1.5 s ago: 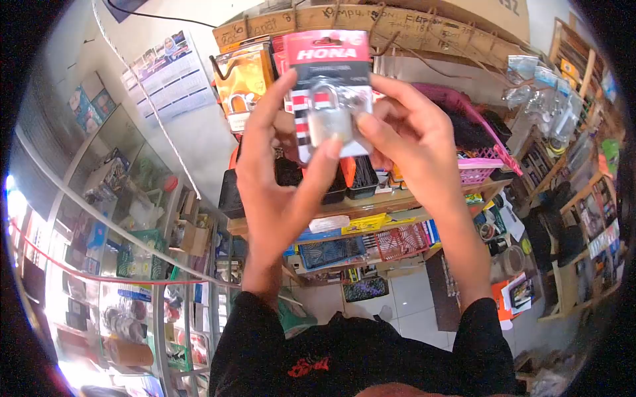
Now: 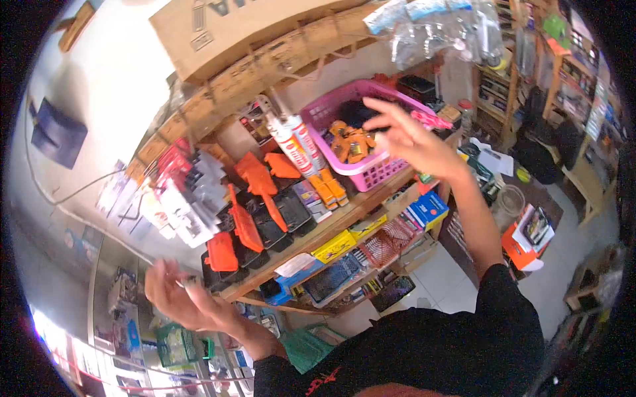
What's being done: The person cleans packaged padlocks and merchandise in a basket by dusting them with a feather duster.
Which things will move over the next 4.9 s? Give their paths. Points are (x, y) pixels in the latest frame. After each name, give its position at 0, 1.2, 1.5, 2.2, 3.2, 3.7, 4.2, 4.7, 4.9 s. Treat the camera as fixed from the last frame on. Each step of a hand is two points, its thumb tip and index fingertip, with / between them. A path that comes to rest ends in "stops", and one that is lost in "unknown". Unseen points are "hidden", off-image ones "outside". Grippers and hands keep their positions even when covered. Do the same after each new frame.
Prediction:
orange padlock pack: hidden hidden hidden (373, 122) (380, 122) (365, 102) (385, 121) (379, 112) (380, 111)
black feather duster: (360, 112) (360, 112) (360, 112) (360, 112) (360, 112) (371, 109) (381, 107) (391, 104) (397, 99)
left hand: (184, 284)/(165, 266) (371, 149)/(363, 154) (371, 148)/(363, 153) (372, 146)/(364, 153) (375, 143)/(364, 150) (382, 139)/(361, 141) (368, 135)/(360, 136) (360, 130)/(353, 133) (358, 131)/(354, 133)
right hand: (379, 143)/(369, 106) (362, 128)/(364, 128) (355, 118)/(356, 115) (355, 112)/(357, 108) (367, 124)/(366, 119) (343, 98)/(336, 91) (354, 124)/(344, 115) (422, 111)/(415, 105) (434, 118)/(428, 108)

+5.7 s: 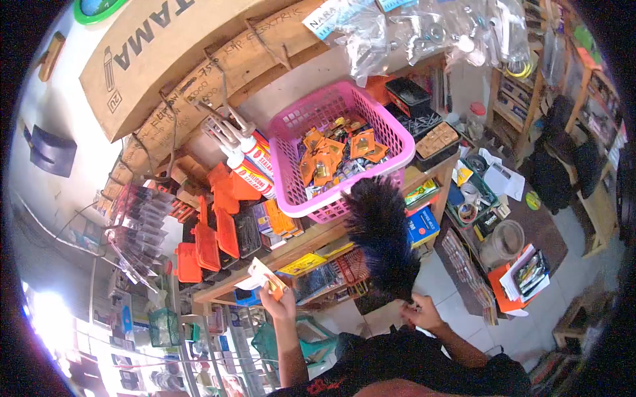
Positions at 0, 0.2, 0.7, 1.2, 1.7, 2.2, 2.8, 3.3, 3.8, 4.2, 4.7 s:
orange padlock pack: (264, 278) (274, 290) (303, 308) hidden hidden hidden (277, 306) (262, 306) (229, 282) (190, 277) (161, 269)
black feather duster: (383, 236) (375, 234) (331, 279) (332, 270) (328, 289) (358, 320) (355, 314) (367, 307) (346, 292) (350, 272) (333, 261)
left hand: (264, 282)/(269, 272) (272, 294)/(277, 285) (319, 299)/(316, 289) (305, 279)/(311, 269) (276, 274)/(297, 266) (293, 292)/(323, 293) (282, 280)/(310, 284) (287, 277)/(307, 286) (261, 233)/(300, 249) (242, 216)/(279, 230) (216, 207)/(251, 216)
right hand: (401, 308)/(406, 306) (390, 306)/(392, 305) (373, 326)/(383, 331) (358, 328)/(362, 335) (352, 347)/(356, 358) (357, 368)/(361, 377) (363, 357)/(368, 362) (362, 359)/(361, 368) (346, 353)/(345, 364) (341, 346)/(341, 355) (322, 331)/(323, 336)

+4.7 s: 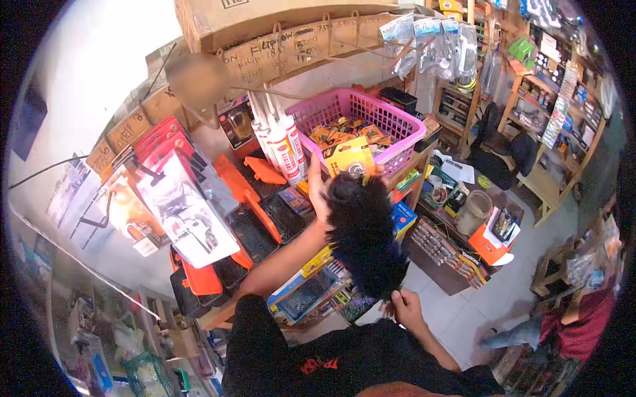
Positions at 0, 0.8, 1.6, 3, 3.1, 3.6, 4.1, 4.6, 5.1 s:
orange padlock pack: (351, 165) (357, 166) (350, 158) (350, 156) (352, 157) (354, 164) (360, 166) (362, 208) hidden
black feather duster: (365, 236) (369, 236) (357, 214) (355, 212) (356, 215) (369, 223) (362, 227) (380, 249) (383, 244)
left hand: (311, 152)/(369, 149) (324, 151)/(374, 150) (327, 151)/(368, 149) (328, 155)/(369, 158) (328, 156)/(369, 158) (328, 154)/(365, 151) (337, 151)/(376, 156) (347, 192)/(370, 199) (352, 206)/(368, 211)
right hand: (393, 291)/(390, 302) (390, 291)/(392, 301) (384, 269)/(386, 280) (385, 266)/(385, 281) (385, 269)/(384, 283) (394, 276)/(395, 289) (406, 278)/(406, 287) (421, 288)/(424, 300) (422, 277)/(426, 289)

